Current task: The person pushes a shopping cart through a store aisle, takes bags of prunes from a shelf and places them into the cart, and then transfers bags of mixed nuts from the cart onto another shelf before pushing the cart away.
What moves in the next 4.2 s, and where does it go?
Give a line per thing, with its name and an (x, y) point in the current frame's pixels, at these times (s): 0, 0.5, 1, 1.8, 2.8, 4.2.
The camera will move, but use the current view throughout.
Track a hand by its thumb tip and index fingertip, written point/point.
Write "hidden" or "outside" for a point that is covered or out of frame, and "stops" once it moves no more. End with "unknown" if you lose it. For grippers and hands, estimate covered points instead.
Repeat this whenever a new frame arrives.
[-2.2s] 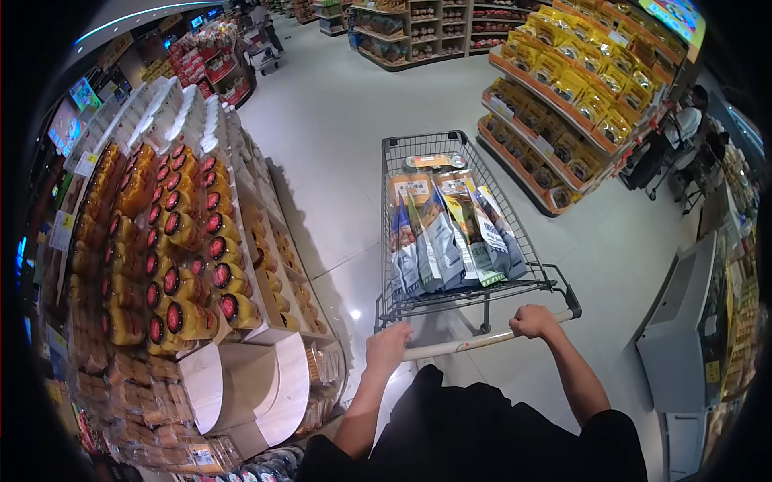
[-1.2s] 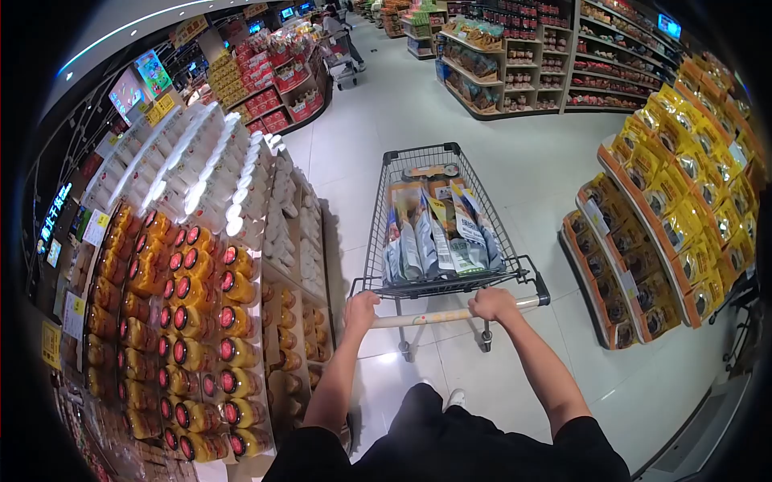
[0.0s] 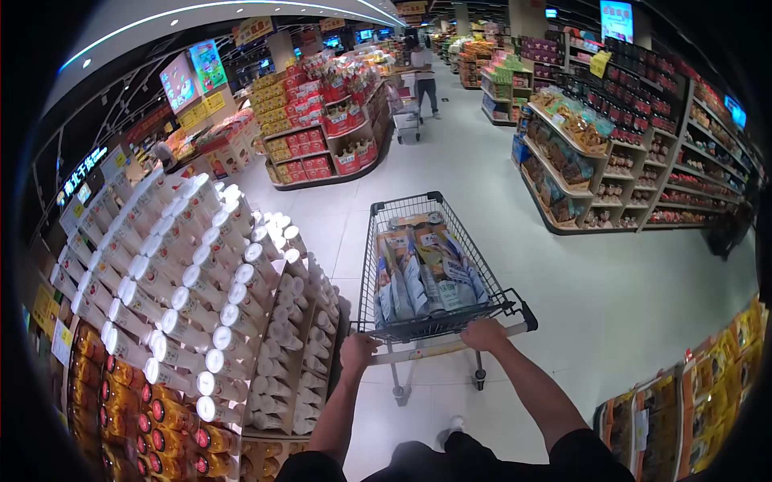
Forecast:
metal shopping cart: (428, 275) (400, 224) (376, 196) (343, 169) (302, 163) (248, 181)
left hand: (379, 342)/(374, 347) (364, 271)/(362, 273) (353, 219)/(350, 224) (329, 179)/(329, 185) (300, 165)/(300, 169) (255, 166)/(258, 171)
right hand: (466, 333)/(476, 335) (438, 249)/(448, 253) (413, 200)/(422, 203) unknown

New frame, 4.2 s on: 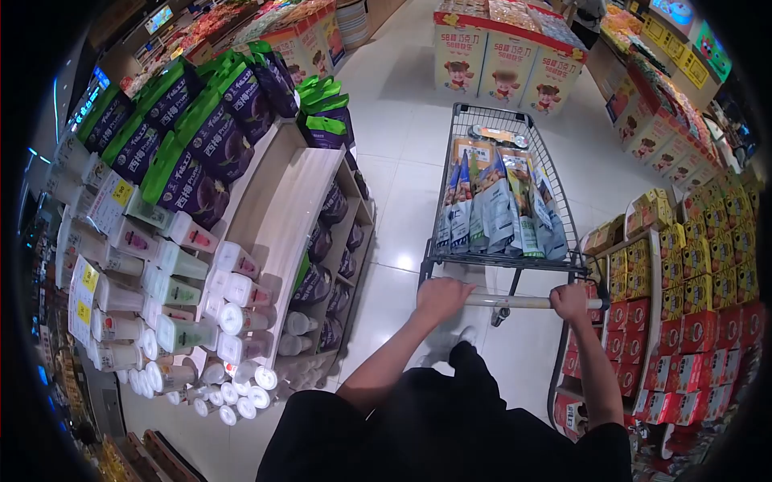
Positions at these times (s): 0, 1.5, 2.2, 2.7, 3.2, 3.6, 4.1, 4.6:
metal shopping cart: (501, 207) (480, 130) (470, 110) (478, 110) stops
purple and green prune bag: (323, 133) (334, 123) (407, 44) (429, 63) (422, 66) (417, 68) (401, 53) (391, 85)
left hand: (471, 285)/(455, 294) (331, 135)/(323, 149) (388, 46)/(393, 52) (385, 73)/(388, 78) unknown
right hand: (552, 293)/(555, 301) (491, 131)/(497, 133) (457, 82)/(453, 89) (454, 83)/(445, 87) unknown

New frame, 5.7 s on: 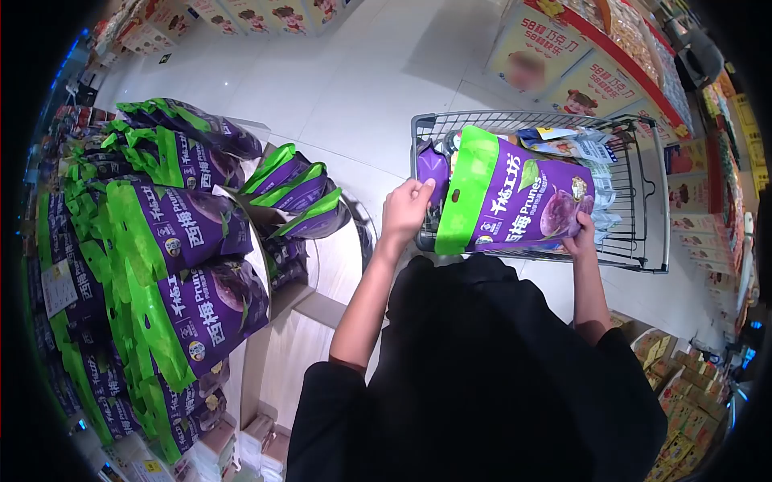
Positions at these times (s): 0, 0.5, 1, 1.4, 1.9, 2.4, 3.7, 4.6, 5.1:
purple and green prune bag: (432, 166) (432, 166) (443, 139) (444, 137) (445, 143) (434, 156) stops
purple and green prune bag: (516, 195) (545, 229) (508, 213) (498, 220) (443, 205) (436, 211) stops
purple and green prune bag: (314, 217) (314, 217) (314, 217) (314, 217) (314, 217) (314, 217) (539, 184) (509, 150) (509, 150)
left hand: (433, 187)/(432, 203) (437, 193)/(426, 200) (443, 159)/(434, 163) (446, 156)/(444, 162) (447, 152)/(445, 159) (386, 221)/(392, 231) (575, 242)/(570, 247) (371, 236)/(367, 237) (310, 187)/(309, 175)
right hand: (577, 215)/(560, 198) (583, 254)/(593, 235) (542, 242)/(560, 225) (528, 249)/(547, 228) (438, 214)/(459, 199) (446, 220)/(456, 207) (520, 207)/(512, 194) (492, 204)/(489, 211) (521, 246)/(520, 247)

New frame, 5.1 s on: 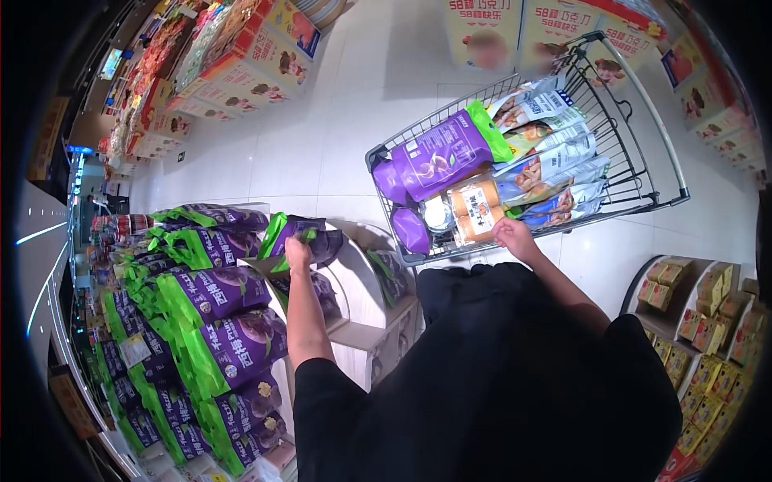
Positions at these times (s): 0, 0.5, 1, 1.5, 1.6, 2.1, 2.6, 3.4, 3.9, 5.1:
metal shopping cart: (521, 163) (521, 163) (521, 163) (521, 163) (521, 163) (521, 163) (521, 163) (521, 163) (521, 163) (500, 149)
purple and green prune bag: (311, 245) (318, 236) (491, 166) (469, 205) (467, 203) (457, 210) stops
purple and green prune bag: (283, 231) (283, 231) (283, 231) (283, 231) (283, 231) (283, 231) (292, 232) (311, 197) (442, 173) (534, 131)
left hand: (303, 241)/(300, 231) (277, 253)/(279, 235) (494, 199)/(484, 152) (467, 244)/(452, 203) (463, 245)/(451, 204) (454, 243)/(452, 211) (278, 229)/(258, 222) (353, 199)/(352, 188) (434, 224)/(425, 194) (446, 183)/(440, 183)
right hand: (495, 233)/(494, 234) (442, 247)/(439, 226) (465, 211)/(470, 196) (503, 190)/(512, 166) (500, 186)/(508, 156) (487, 222)/(492, 194) (470, 249)/(468, 226) (372, 219)/(381, 194) (473, 214)/(469, 224) (646, 168)/(645, 160)

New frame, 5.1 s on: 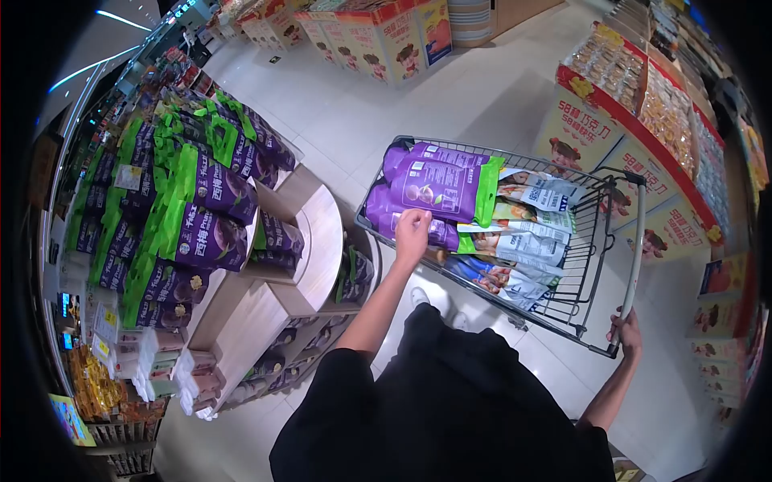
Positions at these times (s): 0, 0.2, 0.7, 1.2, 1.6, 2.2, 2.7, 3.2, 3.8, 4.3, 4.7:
metal shopping cart: (507, 235) (499, 220) (449, 179) (417, 145) (393, 127) (369, 102) (350, 87) (332, 76) (319, 68) (308, 58) (302, 55)
left hand: (428, 218)/(424, 217) (505, 260)/(526, 253) (409, 413)/(485, 373) (247, 173)/(328, 145) (418, 160)/(409, 153) (377, 133)/(373, 123) (342, 112)/(340, 116) (317, 99)/(315, 102) (300, 79)/(299, 83) (295, 60)/(291, 66) (290, 55)/(286, 61)
right hand: (614, 315)/(618, 308) (590, 302)/(595, 293) (518, 255)/(527, 245) (460, 178)/(469, 179) (437, 141)/(437, 159) (406, 88)/(417, 89) (361, 81)/(379, 80) (337, 69)/(354, 66) (322, 52)/(332, 51) (311, 41)/(319, 41) (303, 37)/(311, 37)

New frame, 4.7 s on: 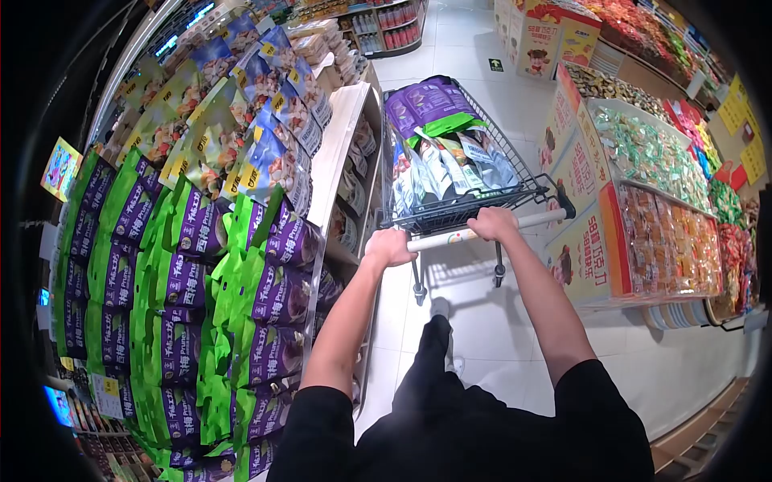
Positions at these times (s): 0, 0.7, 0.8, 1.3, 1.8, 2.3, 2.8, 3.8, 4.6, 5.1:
metal shopping cart: (456, 169) (434, 99) (434, 92) (439, 70) (439, 48) (434, 43) (423, 44) (435, 50) (429, 50) (428, 47)
left hand: (414, 255)/(399, 248) (406, 163)/(395, 160) (406, 152)/(395, 150) (416, 114)/(406, 114) (420, 87)/(412, 90) (421, 78)/(413, 81) (430, 66)/(414, 77) (431, 60)/(428, 69) (425, 58)/(427, 69) (424, 58)/(426, 69)
right hand: (474, 222)/(486, 235) (458, 138)/(469, 146) (457, 129)/(468, 137) (459, 93)/(467, 101) (456, 69)/(463, 76) (454, 62)/(461, 68) (455, 62)/(463, 67) (463, 53)/(466, 51) stops

